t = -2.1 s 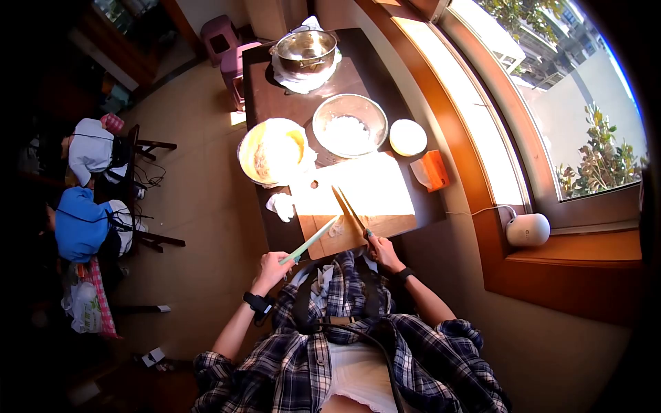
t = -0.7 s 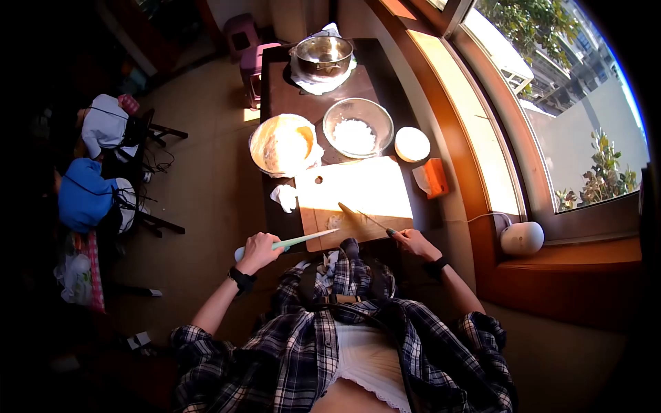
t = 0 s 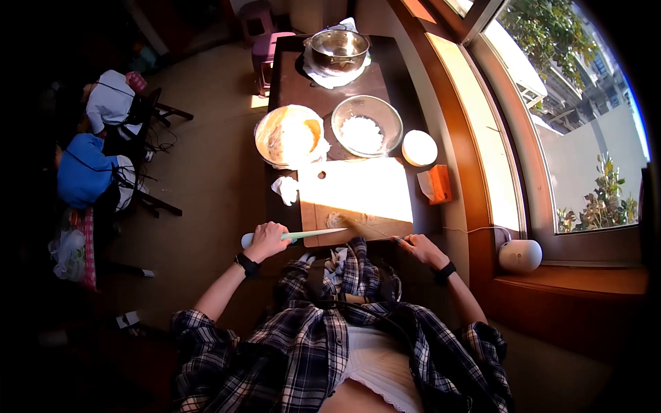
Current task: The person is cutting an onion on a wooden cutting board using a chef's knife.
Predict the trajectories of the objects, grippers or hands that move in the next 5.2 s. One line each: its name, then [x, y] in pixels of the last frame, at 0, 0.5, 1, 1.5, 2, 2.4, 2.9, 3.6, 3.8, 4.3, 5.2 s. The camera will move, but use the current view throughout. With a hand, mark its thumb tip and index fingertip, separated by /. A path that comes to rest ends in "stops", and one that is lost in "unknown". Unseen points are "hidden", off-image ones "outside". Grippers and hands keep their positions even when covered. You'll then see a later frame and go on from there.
chef's knife: [378, 239] [378, 239] [379, 225] [365, 217] [388, 245] [384, 239] [384, 235] [372, 232] [378, 236] [375, 240] [351, 225]
mint green spatula: [297, 235] [299, 235] [305, 233] [296, 219] [312, 219] [305, 218] [313, 215] [313, 214] [312, 216] [307, 213] [301, 228]
left hand: [289, 238]/[286, 234] [289, 238]/[286, 233] [296, 237]/[293, 233] [292, 223]/[289, 222] [304, 221]/[302, 219] [299, 221]/[296, 219] [308, 218]/[306, 215] [305, 219]/[304, 223] [309, 218]/[309, 224] [304, 216]/[304, 221] [289, 238]/[289, 238]
right hand: [398, 239]/[408, 248] [399, 240]/[407, 251] [395, 236]/[402, 252] [375, 236]/[373, 250] [406, 259]/[411, 265] [403, 251]/[411, 255] [405, 249]/[414, 254] [388, 250]/[390, 267] [393, 252]/[394, 267] [386, 250]/[388, 264] [359, 236]/[358, 248]

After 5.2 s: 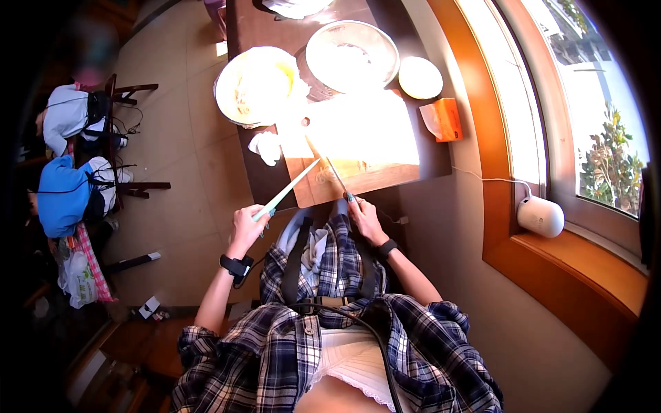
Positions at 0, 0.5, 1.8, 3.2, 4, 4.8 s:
chef's knife: [340, 182] [340, 182] [345, 179] [354, 177] [336, 182] [331, 180]
right hand: [350, 195]/[351, 207] [349, 196]/[349, 205] [350, 193]/[352, 201] [358, 189]/[358, 199] [341, 193]/[344, 205] [334, 191]/[338, 203]

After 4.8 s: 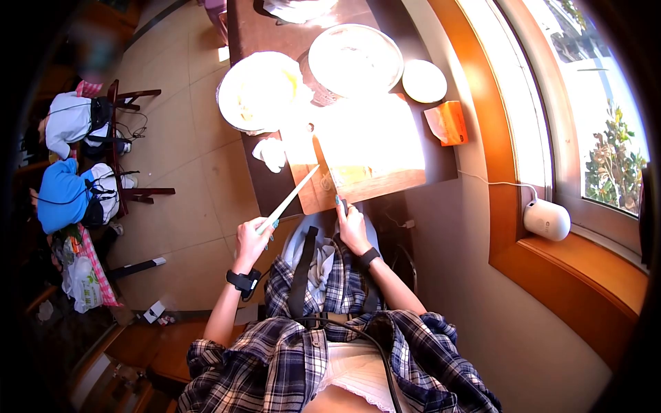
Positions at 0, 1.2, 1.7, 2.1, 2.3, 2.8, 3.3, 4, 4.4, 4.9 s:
chef's knife: [336, 188] [352, 178] [350, 177] stops
right hand: [339, 199]/[343, 211] [357, 193]/[361, 206] [355, 194]/[360, 208] [357, 193]/[359, 209] [357, 194]/[359, 210] [355, 195]/[353, 203] [350, 192]/[355, 206] [351, 198]/[354, 209] stops

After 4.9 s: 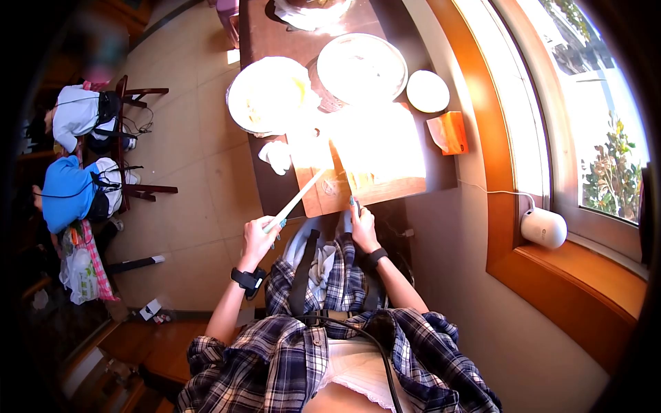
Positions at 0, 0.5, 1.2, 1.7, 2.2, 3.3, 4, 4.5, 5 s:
chef's knife: [349, 186] [346, 186] [353, 186] [352, 188] [349, 188] [354, 186] [345, 185] [347, 186] [374, 183]
right hand: [352, 201]/[354, 218] [351, 201]/[349, 215] [354, 201]/[353, 217] [355, 200]/[353, 218] [353, 202]/[356, 217] [360, 197]/[359, 215] [350, 199]/[351, 213] [350, 200]/[352, 215] [376, 196]/[373, 213]

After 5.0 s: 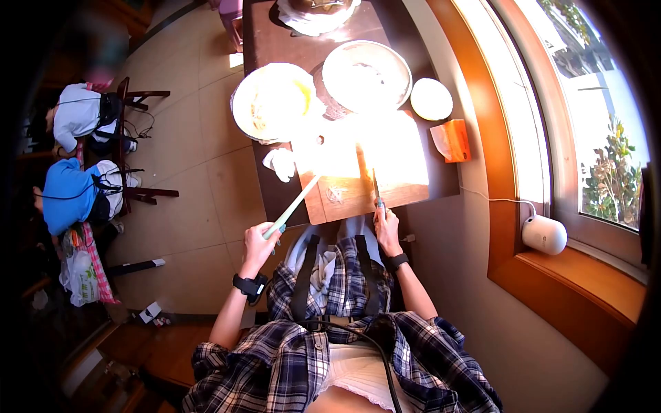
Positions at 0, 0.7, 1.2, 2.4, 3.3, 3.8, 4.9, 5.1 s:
chef's knife: [376, 188] [349, 191] [351, 190] [354, 187] [366, 187] [369, 180] [372, 229] [396, 211]
mint green spatula: [286, 214] [290, 212] [289, 212] [286, 213] [299, 205] [303, 203] [300, 177] [299, 182]
left hand: [278, 228]/[279, 226] [279, 228]/[281, 226] [279, 226]/[281, 224] [277, 227]/[278, 225] [288, 211]/[289, 207] [290, 209]/[291, 204] [285, 181]/[285, 174] [283, 182]/[288, 177]
right hand: [378, 200]/[375, 218] [360, 203]/[366, 218] [358, 206]/[355, 224] [362, 203]/[364, 216] [373, 207]/[371, 226] [382, 207]/[395, 205] [396, 254]/[410, 249] [413, 243]/[425, 242]

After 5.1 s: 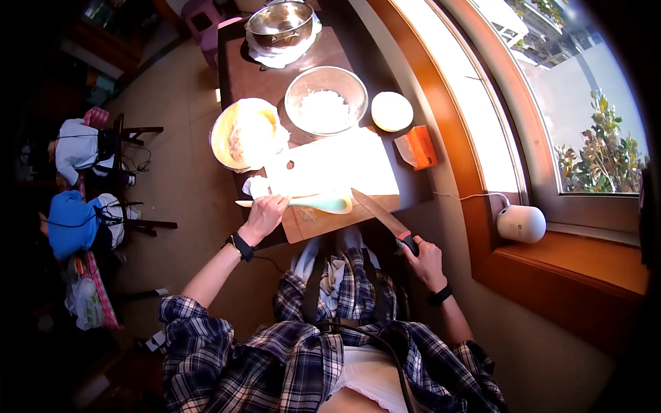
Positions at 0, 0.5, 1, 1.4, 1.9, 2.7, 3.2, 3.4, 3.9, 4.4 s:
chef's knife: [384, 219] [390, 223] [387, 221] [381, 219] [373, 212] [364, 230] [367, 226] [363, 229] [360, 217] [367, 217]
mint green spatula: [296, 202] [302, 203] [299, 204] [284, 208] [282, 221] [281, 223] [282, 225] [281, 226] [284, 230] [289, 221]
left hand: [282, 203]/[286, 198] [289, 205]/[292, 198] [287, 208]/[288, 201] [271, 216]/[272, 209] [272, 230]/[273, 225] [272, 231]/[272, 227] [272, 233]/[273, 229] [272, 235]/[272, 231] [273, 238]/[273, 233] [279, 228]/[279, 223]
right hand: [403, 245]/[414, 243] [404, 240]/[411, 240] [404, 241]/[411, 243] [399, 240]/[407, 240] [392, 235]/[402, 233] [386, 245]/[397, 241] [390, 242]/[401, 237] [387, 242]/[398, 237] [376, 236]/[381, 250] [379, 239]/[379, 254]

